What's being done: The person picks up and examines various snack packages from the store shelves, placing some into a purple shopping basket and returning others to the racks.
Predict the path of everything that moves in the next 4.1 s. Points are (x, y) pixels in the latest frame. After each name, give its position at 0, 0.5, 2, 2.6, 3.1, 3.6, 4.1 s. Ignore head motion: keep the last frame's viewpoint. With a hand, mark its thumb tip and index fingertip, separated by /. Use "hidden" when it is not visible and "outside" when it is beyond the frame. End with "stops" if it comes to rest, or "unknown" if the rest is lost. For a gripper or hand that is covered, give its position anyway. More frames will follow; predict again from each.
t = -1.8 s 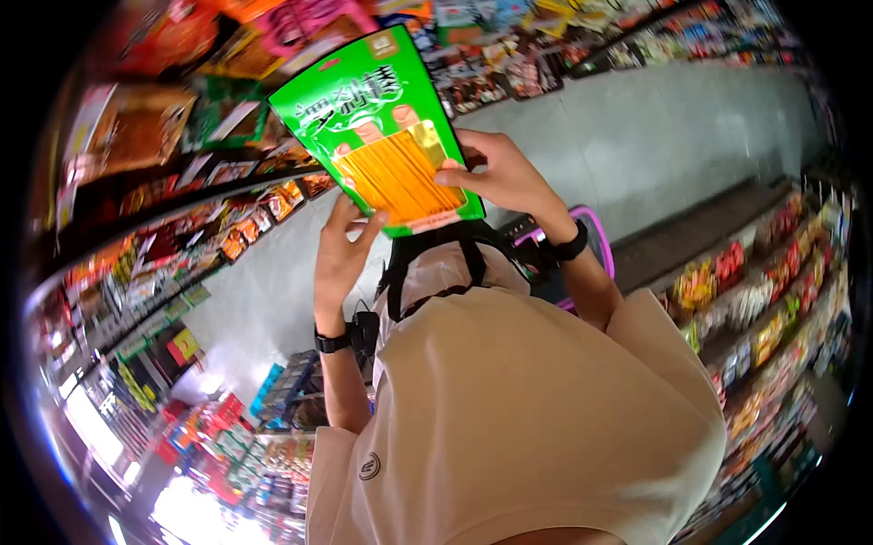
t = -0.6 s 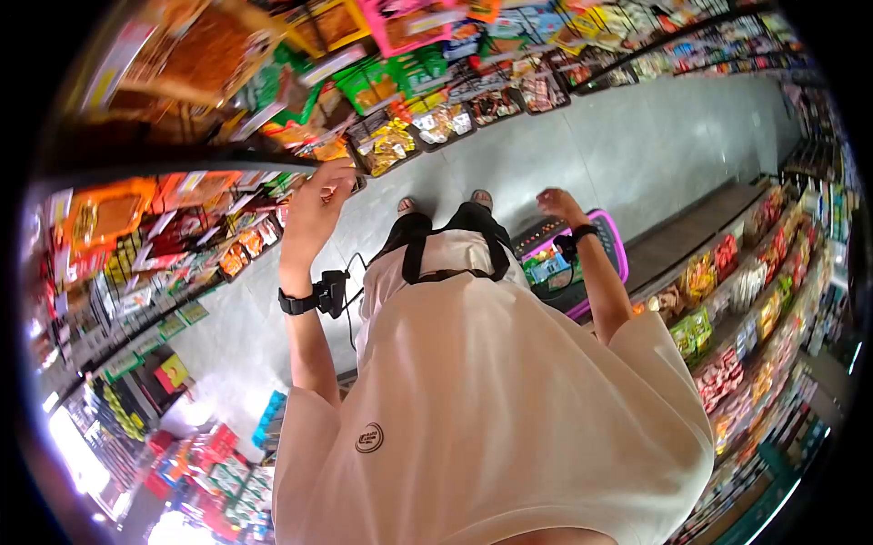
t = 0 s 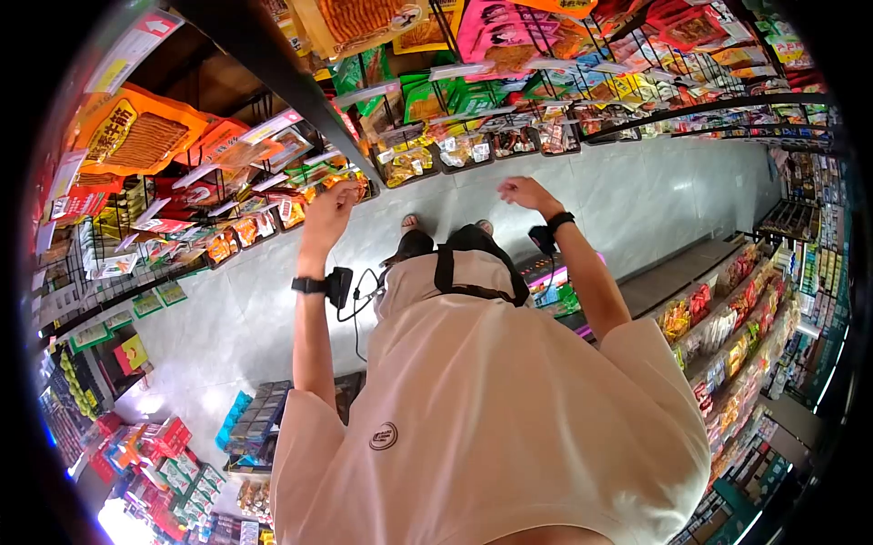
green snack pouch with white lettering: (472, 97) (472, 97) (491, 113) (554, 127) (549, 136) (499, 143) (514, 150)
left hand: (355, 189)/(357, 183) (392, 187)/(391, 182) (441, 207)/(439, 195) (557, 161)/(545, 151) (566, 165)/(557, 159) (496, 175)/(489, 164) (531, 177)/(524, 164)
right hand: (510, 192)/(507, 194) (538, 303)/(533, 299) (519, 121)/(514, 121) (611, 115)/(608, 102) (583, 158)/(581, 151) (534, 158)/(528, 143) (563, 169)/(559, 147)

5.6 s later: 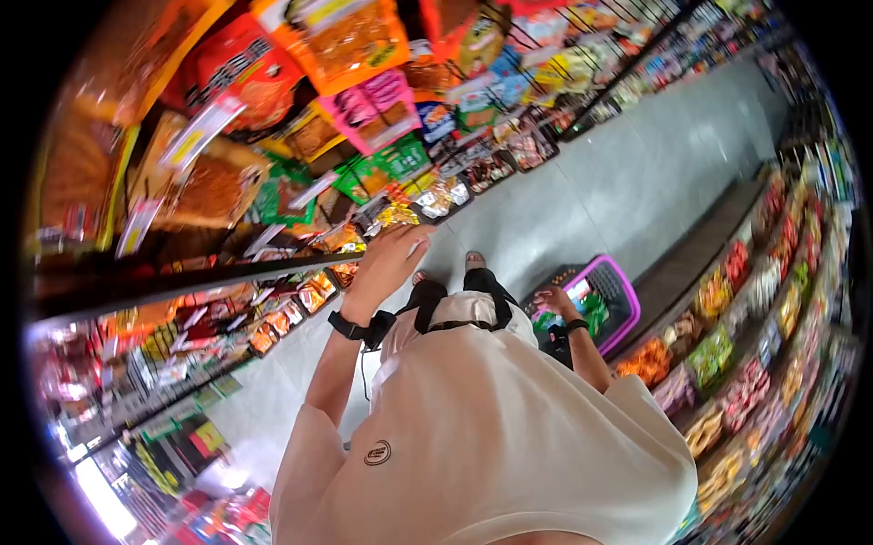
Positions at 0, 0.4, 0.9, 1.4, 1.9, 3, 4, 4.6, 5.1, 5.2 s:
orange snack pack with white top and cartoon face: (334, 35) (334, 35) (334, 35) (330, 36) (343, 30) (376, 198) (435, 195) (485, 183) (526, 144) (534, 136)
left hand: (425, 240)/(427, 227) (358, 272)/(358, 261) (308, 311)/(306, 300) (322, 297)/(320, 284) (323, 293)/(319, 280) (376, 240)/(364, 218) (430, 233)/(428, 217) (461, 210)/(455, 196) (504, 175)/(489, 170) (509, 160)/(501, 154)
right hand: (539, 291)/(533, 290) (500, 215)/(497, 213) (385, 130)/(379, 124) (371, 59)/(394, 27) (391, 55)/(410, 52) (445, 232)/(437, 204) (470, 221)/(461, 200) (507, 198)/(499, 186) (538, 129)/(533, 129) (544, 124)/(540, 128)

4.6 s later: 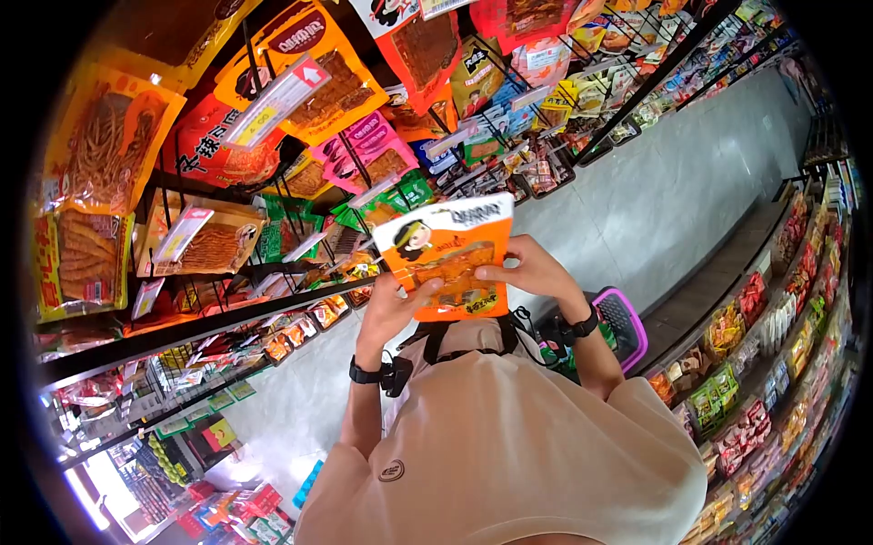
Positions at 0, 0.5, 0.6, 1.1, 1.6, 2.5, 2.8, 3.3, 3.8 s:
orange snack pack with white top and cartoon face: (452, 260) (493, 221) (502, 213) (520, 179) (470, 160) (447, 134) (436, 130) (427, 118) (427, 118)
left hand: (434, 279)/(431, 263) (478, 245)/(468, 234) (483, 230)/(479, 219) (483, 185)/(478, 181) (430, 165)/(433, 169) (415, 135)/(410, 136) (421, 158)/(398, 153) (435, 194)/(436, 182) (392, 194)/(398, 173)
right hand: (477, 271)/(473, 255) (511, 200)/(507, 198) (518, 194)/(515, 196) (518, 162)/(514, 162) (463, 139)/(459, 138) (436, 110)/(434, 110) (429, 97)/(428, 92) (450, 113)/(452, 110) (495, 157)/(491, 154)

